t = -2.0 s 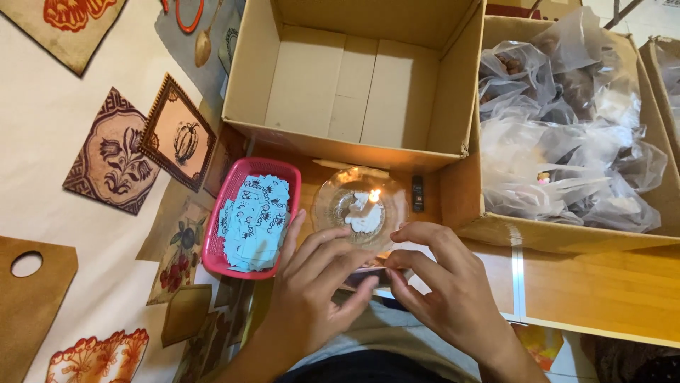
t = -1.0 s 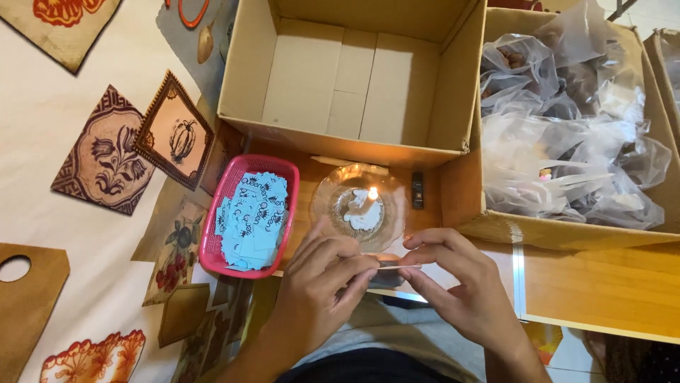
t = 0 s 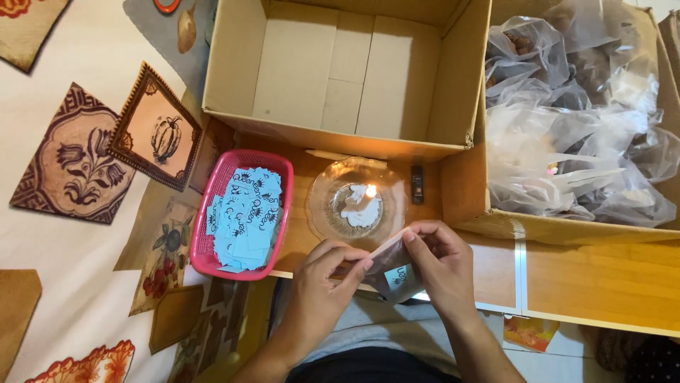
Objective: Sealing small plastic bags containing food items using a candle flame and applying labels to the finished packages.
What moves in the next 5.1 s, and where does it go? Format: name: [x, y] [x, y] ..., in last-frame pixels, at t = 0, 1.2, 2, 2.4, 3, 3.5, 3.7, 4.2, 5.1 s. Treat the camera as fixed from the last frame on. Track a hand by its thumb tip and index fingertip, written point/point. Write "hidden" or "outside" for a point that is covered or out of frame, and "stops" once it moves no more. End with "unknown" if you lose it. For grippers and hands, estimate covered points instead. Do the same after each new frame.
small clear food bag with blue Queen label: [396, 272] [401, 231] [399, 228] [394, 230] [390, 243] [402, 230] [401, 228] [394, 234] [397, 265]
left hand: [368, 265]/[371, 257] [359, 231]/[358, 241] [355, 226]/[357, 237] [351, 230]/[350, 244] [347, 247]/[346, 260] [358, 229]/[359, 241] [356, 226]/[357, 238] [348, 233]/[351, 245] [354, 255]/[354, 242]
right hand: [408, 234]/[405, 235] [396, 182]/[391, 193] [390, 182]/[385, 185] [386, 184]/[381, 197] [379, 194]/[373, 210] [392, 185]/[389, 189] [391, 182]/[389, 186] [385, 186]/[381, 191] [401, 220]/[398, 225]

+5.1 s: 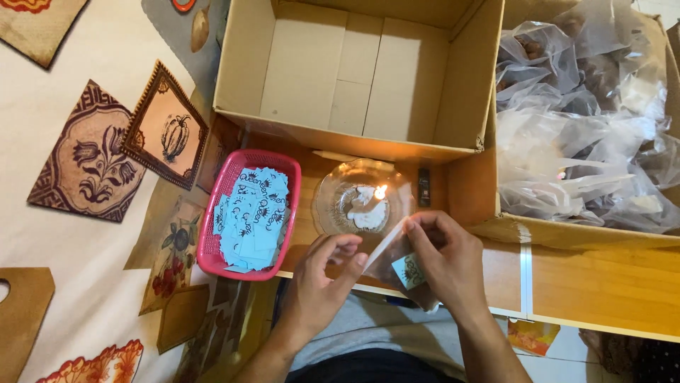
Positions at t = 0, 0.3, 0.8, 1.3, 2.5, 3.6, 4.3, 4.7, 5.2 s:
small clear food bag with blue Queen label: [406, 268] [407, 285] [398, 290] [407, 289] [359, 265] [350, 232] [357, 234] [364, 238] [370, 244]
left hand: [363, 258]/[362, 245] [386, 268]/[387, 264] [384, 282]/[381, 284] [392, 285]/[390, 286] [346, 227]/[349, 227] [344, 176]/[350, 185] [352, 179]/[357, 188] [360, 184]/[365, 192] [369, 187]/[372, 194]
right hand: [410, 224]/[407, 228] [418, 248]/[415, 246] [419, 280]/[408, 271] [408, 301]/[404, 263] [391, 239]/[390, 242] [389, 203]/[386, 212] [399, 210]/[395, 217] [405, 213]/[401, 221] [414, 224]/[408, 229]

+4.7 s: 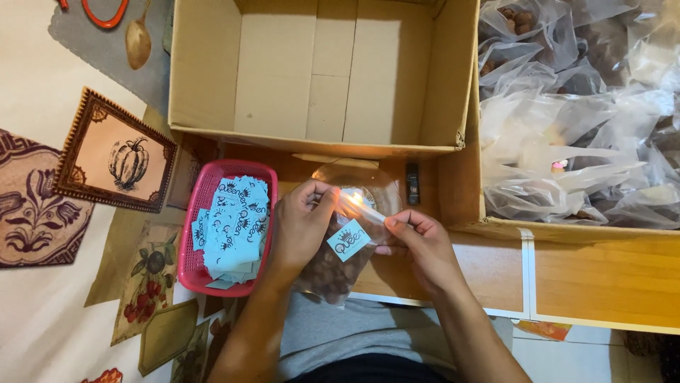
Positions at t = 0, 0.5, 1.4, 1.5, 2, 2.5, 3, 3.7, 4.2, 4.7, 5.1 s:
small clear food bag with blue Queen label: [341, 249] [347, 255] [347, 301] [345, 305] [341, 314] [338, 313] [340, 315] [339, 299] [332, 265] [340, 252] [348, 254]
left hand: [331, 193]/[338, 200] [340, 196]/[346, 203] [319, 274]/[329, 266] [317, 282]/[329, 272] [321, 290]/[329, 281] [323, 294]/[331, 285] [329, 299]/[336, 289] [329, 275]/[332, 257] [322, 225]/[325, 217] [342, 222]/[334, 197] [347, 223]/[341, 197]
right hand: [386, 219]/[384, 227] [397, 229]/[392, 235] [376, 285]/[374, 279] [366, 298]/[368, 265] [359, 304]/[358, 288] [355, 303]/[352, 297] [350, 301]/[347, 294] [355, 285]/[352, 281] [356, 236]/[356, 238] [365, 219]/[366, 225] [373, 220]/[373, 227]

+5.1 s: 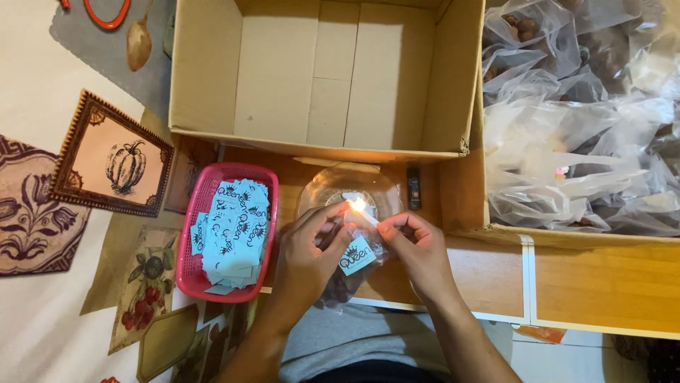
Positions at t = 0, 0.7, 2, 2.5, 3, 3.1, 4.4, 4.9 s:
small clear food bag with blue Queen label: [353, 260] [362, 267] [342, 291] [334, 313] [336, 308] [343, 302] [385, 247] [388, 243]
left hand: [353, 229]/[346, 202] [363, 236]/[356, 213] [332, 267]/[333, 267] [313, 284]/[330, 288] [309, 276]/[316, 271] [311, 275]/[317, 272] [342, 241]/[340, 253] [346, 238]/[347, 245]
right hand: [377, 226]/[377, 232] [388, 235]/[385, 240] [365, 277]/[363, 275] [358, 299]/[357, 296] [363, 292]/[363, 279] [373, 275]/[369, 271] [378, 192]/[375, 203] [377, 190]/[369, 194]

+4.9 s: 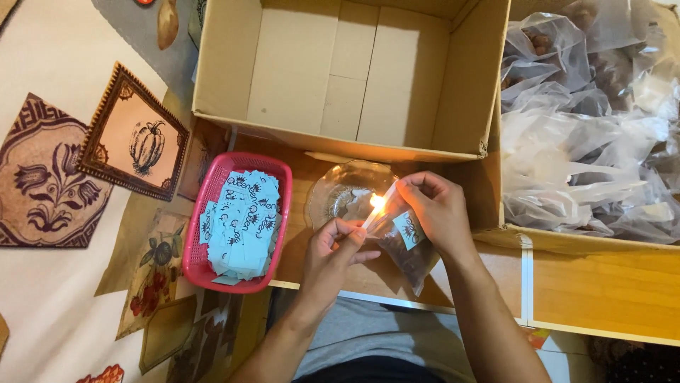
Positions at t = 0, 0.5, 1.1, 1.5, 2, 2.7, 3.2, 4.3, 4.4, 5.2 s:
small clear food bag with blue Queen label: [406, 238] [400, 243] [395, 254] [396, 264] [387, 286] [379, 300] [380, 288] [393, 253] stops
left hand: [365, 231]/[363, 239] [355, 240]/[353, 249] [350, 254]/[346, 266] [351, 266]/[347, 275] [374, 278]/[376, 271] [369, 295]/[372, 292] [363, 289]/[367, 284] [355, 238]/[350, 247] [350, 239]/[346, 246] [351, 229]/[349, 238]
right hand: [396, 186]/[389, 190] [391, 189]/[389, 201] [385, 202]/[383, 210] [391, 215]/[386, 220] [409, 257]/[411, 253] [390, 301]/[386, 279] [399, 285]/[396, 278] [398, 207]/[394, 210] [397, 204]/[391, 209] [395, 197]/[390, 202]

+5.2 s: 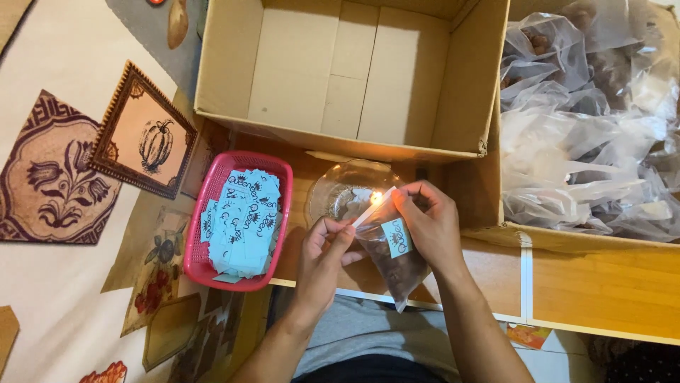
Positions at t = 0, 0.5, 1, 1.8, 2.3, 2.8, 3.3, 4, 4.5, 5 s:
small clear food bag with blue Queen label: [395, 248] [390, 255] [387, 261] [395, 253] [400, 246] [400, 246] [392, 258] [379, 284] [376, 302] [369, 304]
left hand: [354, 225]/[352, 235] [346, 239]/[342, 246] [340, 246]/[337, 256] [349, 237]/[346, 245] [358, 224]/[356, 233] [358, 224]/[355, 234] [345, 242]/[342, 252] [351, 272]/[354, 249] [362, 298]/[364, 295] [359, 303]/[360, 299]
right hand: [397, 194]/[392, 200] [393, 203]/[386, 205] [386, 209]/[382, 213] [394, 200]/[388, 206] [399, 191]/[396, 196] [396, 194]/[395, 198] [394, 206]/[388, 209] [393, 242]/[395, 242] [396, 292]/[393, 284] [381, 303]/[376, 279]

